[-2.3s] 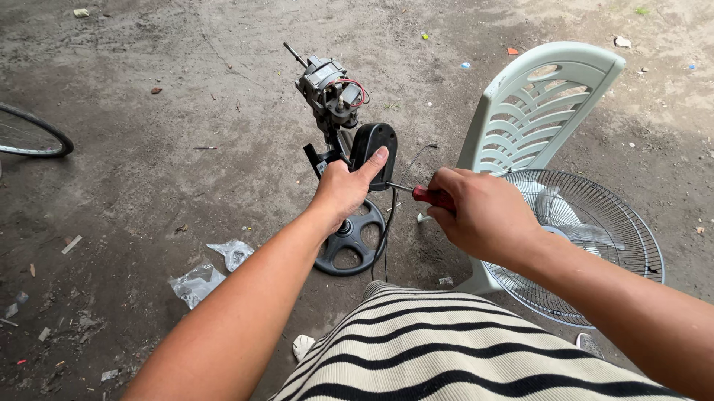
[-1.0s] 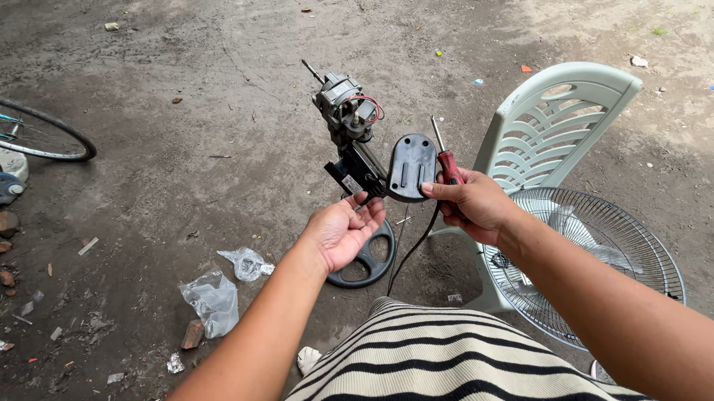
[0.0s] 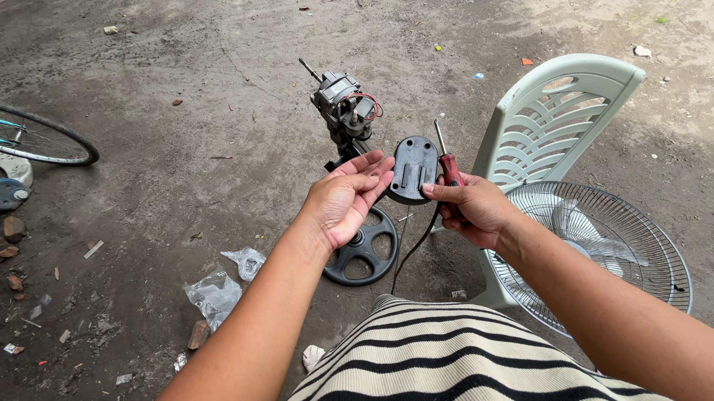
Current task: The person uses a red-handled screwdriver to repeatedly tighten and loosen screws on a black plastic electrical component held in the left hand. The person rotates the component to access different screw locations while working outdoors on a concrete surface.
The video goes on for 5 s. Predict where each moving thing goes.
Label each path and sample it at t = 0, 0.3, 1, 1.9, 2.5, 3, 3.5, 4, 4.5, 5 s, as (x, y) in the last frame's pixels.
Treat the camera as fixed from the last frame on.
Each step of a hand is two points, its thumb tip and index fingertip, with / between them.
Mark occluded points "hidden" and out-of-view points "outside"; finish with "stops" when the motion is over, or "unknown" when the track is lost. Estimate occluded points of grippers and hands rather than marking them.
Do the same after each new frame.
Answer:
red-handled screwdriver: (448, 165) (448, 166) (444, 169) (445, 169) (448, 167) (437, 168) (452, 172) (437, 198) stops
black plastic fan switch housing: (414, 170) (412, 171) (410, 175) (411, 174) (415, 169) (406, 175) (402, 175) (402, 177) (399, 179) (395, 183)
left hand: (374, 175)/(381, 156) (382, 161)/(389, 153) (376, 147)/(389, 157) (396, 193)/(391, 185) (391, 199)/(409, 169) (409, 223)/(406, 125) (405, 217)/(399, 135) (402, 219)/(402, 137) (398, 220)/(399, 138) (391, 221)/(393, 145)
right hand: (423, 187)/(446, 191) (424, 187)/(443, 191) (422, 191)/(440, 194) (423, 190)/(438, 193) (429, 179)/(439, 185) (422, 192)/(437, 191) (462, 186)/(464, 190) (454, 210)/(436, 191) (444, 207)/(447, 202) (454, 213)/(469, 189)

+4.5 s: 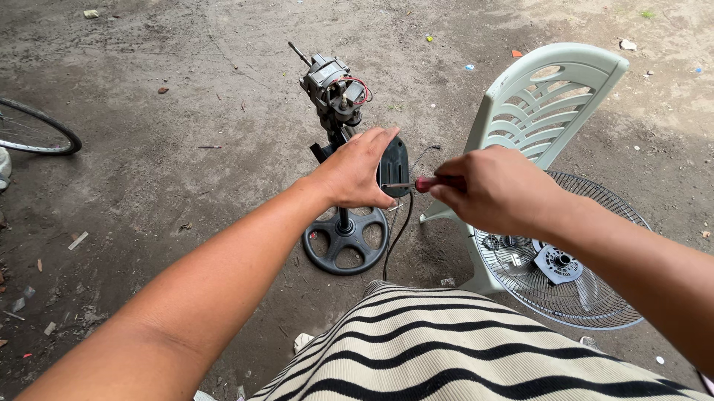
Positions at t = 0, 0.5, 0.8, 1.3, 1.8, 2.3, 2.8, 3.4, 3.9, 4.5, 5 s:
red-handled screwdriver: (427, 184) (433, 183) (433, 185) (426, 194) (434, 187) (427, 190) (425, 194) stops
right hand: (437, 192)/(439, 187) (447, 198)/(461, 175) (441, 190)/(451, 168) (448, 194)/(452, 207) (446, 193)/(452, 184) (444, 202)/(453, 180) (438, 192)/(435, 200) (442, 210)/(445, 196) (437, 195)/(437, 211) (441, 216)/(439, 197) (436, 220)/(434, 199)

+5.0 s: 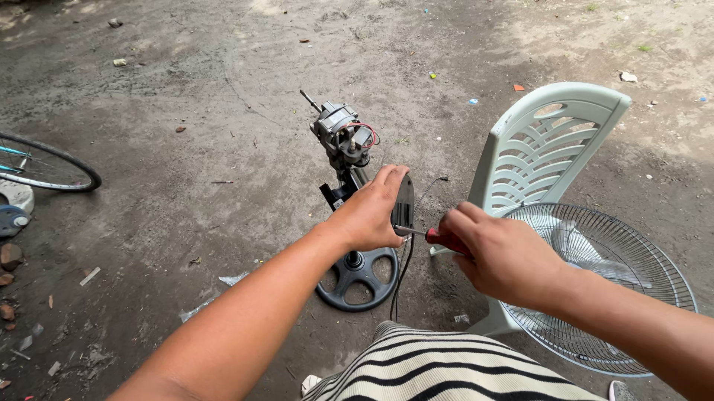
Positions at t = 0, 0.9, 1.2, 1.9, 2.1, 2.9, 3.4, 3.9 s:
red-handled screwdriver: (437, 236) (436, 230) (436, 228) (440, 222) (441, 221) (440, 231) stops
black plastic fan switch housing: (403, 204) (405, 197) (402, 198) (400, 192) (401, 191) (397, 191) (397, 195) (393, 198)
left hand: (401, 245)/(405, 166) (403, 239)/(406, 160) (403, 237)/(406, 160) (411, 233)/(392, 152) (418, 235)/(392, 150) (406, 228)/(397, 153) (403, 236)/(400, 159) (396, 244)/(395, 159)
right hand: (447, 257)/(445, 235) (443, 248)/(446, 232) (437, 244)/(442, 232) (449, 240)/(453, 222) (446, 234)/(454, 222) (452, 222)/(449, 240) (452, 238)/(460, 239) (449, 224)/(448, 243)

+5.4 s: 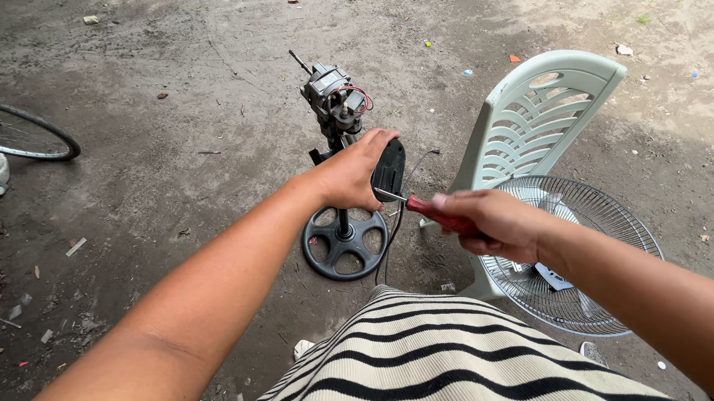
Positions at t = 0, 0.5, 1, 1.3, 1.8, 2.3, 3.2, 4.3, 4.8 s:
right hand: (436, 213)/(436, 218) (438, 217)/(451, 201) (435, 200)/(432, 219) (434, 203)/(441, 222) (435, 222)/(444, 207) (439, 206)/(448, 215) (440, 222)/(446, 226) (444, 219)/(451, 221) (443, 223)/(455, 204)

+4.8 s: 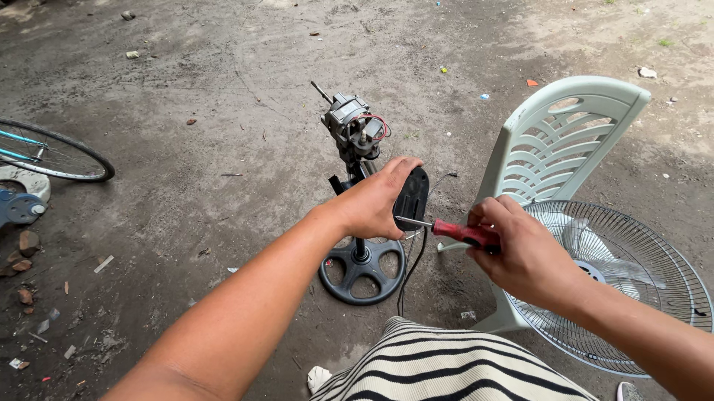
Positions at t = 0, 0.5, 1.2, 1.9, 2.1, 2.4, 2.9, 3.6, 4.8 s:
right hand: (465, 246)/(476, 227) (464, 227)/(464, 249) (472, 224)/(475, 242) (471, 227)/(478, 243) (461, 235)/(472, 234) (460, 244)/(463, 243) (461, 238)/(472, 227) (462, 229)/(467, 239) (453, 234)/(458, 228)

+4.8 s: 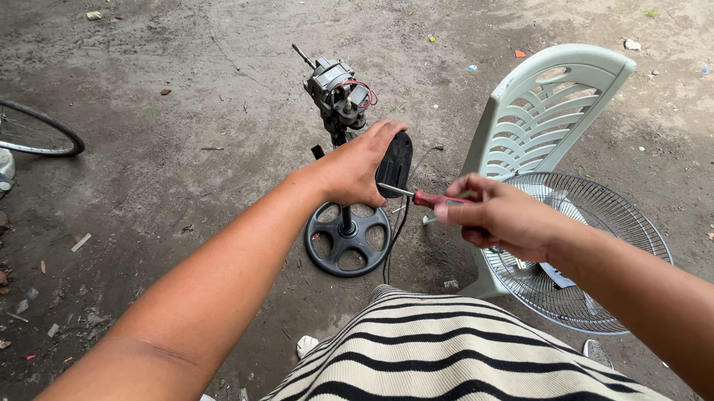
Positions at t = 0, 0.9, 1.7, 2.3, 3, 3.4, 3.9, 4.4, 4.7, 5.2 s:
right hand: (440, 210)/(445, 204) (447, 195)/(456, 202) (441, 194)/(443, 210) (444, 217)/(459, 199) (450, 215)/(465, 201) (452, 213)/(462, 192) (442, 198)/(441, 220) (438, 214)/(452, 210) (437, 206)/(434, 214) (445, 209)/(458, 191)

